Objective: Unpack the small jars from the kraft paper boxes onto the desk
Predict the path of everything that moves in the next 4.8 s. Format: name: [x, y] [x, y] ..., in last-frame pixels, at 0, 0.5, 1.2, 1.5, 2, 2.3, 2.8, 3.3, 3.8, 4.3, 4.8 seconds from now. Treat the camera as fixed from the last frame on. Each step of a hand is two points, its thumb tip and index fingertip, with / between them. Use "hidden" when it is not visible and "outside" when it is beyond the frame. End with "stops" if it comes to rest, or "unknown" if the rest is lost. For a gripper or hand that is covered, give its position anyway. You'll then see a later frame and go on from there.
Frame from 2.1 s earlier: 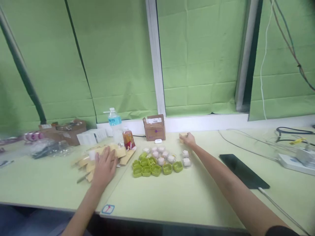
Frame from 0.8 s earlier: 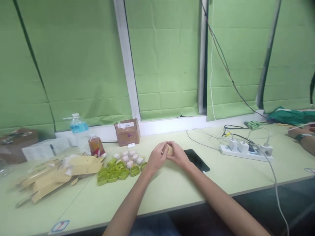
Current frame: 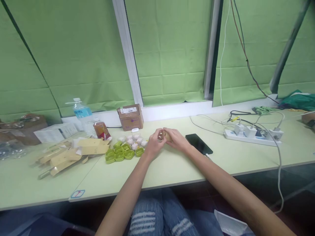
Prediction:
small kraft paper box: [166, 136] [167, 137] [168, 136] [168, 136] [168, 136] [168, 135] [171, 133] [172, 133] [174, 134] stops
small clear jar with pale contents: hidden hidden hidden hidden hidden [163, 134] hidden hidden hidden [165, 140] [167, 140]
green plastic jar lid: hidden hidden hidden hidden [164, 133] [158, 131] [163, 136] [166, 140] [165, 142] [161, 139] [163, 137]
left hand: [164, 138]/[165, 130] [163, 135]/[165, 136] [163, 136]/[164, 136] [163, 136]/[164, 136] [160, 131]/[160, 132] [154, 128]/[154, 130] [160, 132]/[160, 134] [163, 137]/[165, 138] [162, 139]/[165, 140] [159, 137]/[161, 138] [158, 135]/[160, 136]
right hand: [165, 140]/[162, 129] [164, 141]/[162, 127] [164, 140]/[163, 127] [164, 141]/[162, 128] [165, 140]/[164, 128] [165, 141]/[164, 128] [169, 137]/[170, 128] [170, 133]/[171, 126] [164, 136]/[166, 138] [161, 144]/[162, 137] [162, 147]/[163, 137]

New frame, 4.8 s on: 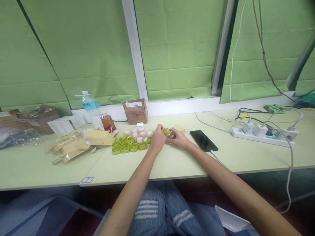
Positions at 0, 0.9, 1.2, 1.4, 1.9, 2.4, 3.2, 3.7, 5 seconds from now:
green plastic jar lid: [167, 132] [166, 129] [165, 129] [164, 128] [162, 127] [160, 125] [168, 125] [171, 129] [171, 131]
left hand: [163, 130]/[164, 131] [168, 126]/[168, 123] [170, 128]/[170, 123] [168, 128]/[171, 126] [169, 126]/[169, 125] [158, 122]/[158, 123] [165, 125]/[166, 126] [169, 129]/[169, 126] [168, 130]/[170, 131]
right hand: [166, 142]/[167, 132] [168, 132]/[165, 124] [169, 132]/[166, 124] [169, 133]/[165, 126] [169, 131]/[166, 126] [164, 135]/[163, 131] [167, 130]/[168, 122] [172, 124]/[170, 125] [171, 126]/[169, 128]

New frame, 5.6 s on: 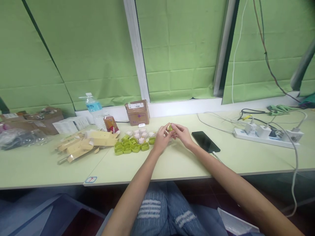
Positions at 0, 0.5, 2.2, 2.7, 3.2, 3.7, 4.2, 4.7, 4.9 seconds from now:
small kraft paper box: [181, 131] [181, 131] [181, 131] [178, 132] [172, 127] [164, 132] [165, 132] stops
green plastic jar lid: [170, 128] [171, 128] hidden [160, 141] hidden hidden hidden hidden hidden
right hand: [172, 126]/[169, 126] [172, 127]/[173, 130] [153, 124]/[151, 125] [178, 128]/[181, 124] [173, 132]/[172, 120] [169, 135]/[164, 123] [169, 134]/[164, 125] [168, 136]/[162, 129] [169, 134]/[163, 128]

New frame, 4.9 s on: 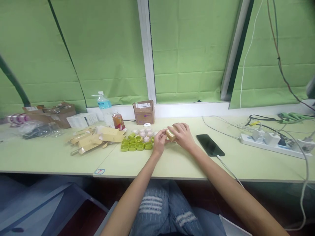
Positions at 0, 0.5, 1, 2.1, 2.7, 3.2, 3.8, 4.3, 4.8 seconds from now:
small kraft paper box: [170, 134] [170, 136] [171, 135] [174, 132] [173, 132] [170, 133] [167, 132] [119, 119] [105, 136]
left hand: [169, 135]/[169, 130] [169, 134]/[168, 132] [169, 133]/[169, 131] [171, 137]/[173, 138] [171, 137]/[171, 129] [168, 134]/[167, 132] [158, 135]/[163, 132] [109, 132]/[113, 124] [93, 144]/[99, 140]
right hand: [173, 135]/[168, 128] [173, 136]/[166, 130] [174, 135]/[168, 129] [176, 133]/[172, 126] [176, 133]/[173, 126] [172, 134]/[170, 131] [177, 131]/[172, 131] [180, 128]/[178, 124] [177, 131]/[175, 129]

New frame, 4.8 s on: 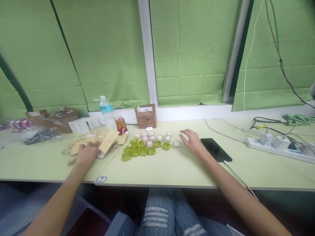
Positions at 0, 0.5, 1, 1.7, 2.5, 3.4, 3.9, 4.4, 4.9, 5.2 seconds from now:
small kraft paper box: [108, 142] [107, 135] stops
bunch of green plastic lids: [135, 149] [135, 149] [135, 149] [135, 149] [135, 149] [135, 149] [135, 149] [133, 148] [130, 150] [125, 149]
flattened kraft paper box: [120, 139] [120, 139] [117, 145] [115, 142] [111, 147] stops
left hand: [95, 149]/[102, 145] [100, 142]/[101, 132] [113, 150]/[113, 145] [125, 143]/[125, 139] [171, 143]/[167, 133] [171, 146]/[169, 148] [169, 142]/[170, 144] [155, 142]/[153, 141] [146, 154]/[142, 158] [139, 148]/[139, 147]
right hand: [181, 135]/[179, 133] [182, 136]/[179, 136] [181, 137]/[179, 138] [172, 146]/[175, 136] [173, 146]/[175, 136] [174, 143]/[175, 134] [168, 147]/[164, 138] [167, 151]/[166, 150] [168, 151]/[168, 153] [168, 151]/[169, 153]

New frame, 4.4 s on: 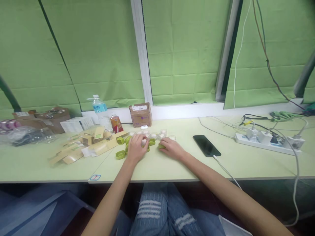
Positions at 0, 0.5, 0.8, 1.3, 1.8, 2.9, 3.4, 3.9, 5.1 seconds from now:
bunch of green plastic lids: [126, 147] [123, 149] [119, 148] [115, 149] [115, 149] [115, 148] [114, 149] [118, 147] [118, 147]
left hand: [148, 140]/[147, 140] [140, 152]/[136, 156] [134, 147]/[133, 145] [134, 142]/[135, 141] [135, 146]/[134, 144] [135, 145]/[136, 145] [134, 143]/[134, 144] [146, 146]/[147, 146] [160, 154]/[158, 143]
right hand: [160, 149]/[160, 148] [161, 149]/[162, 150] [161, 149]/[162, 150] [161, 149]/[162, 151] [161, 149]/[162, 151] [161, 150]/[162, 151] [161, 150]/[160, 147] [159, 154]/[155, 140] [158, 147]/[158, 146]

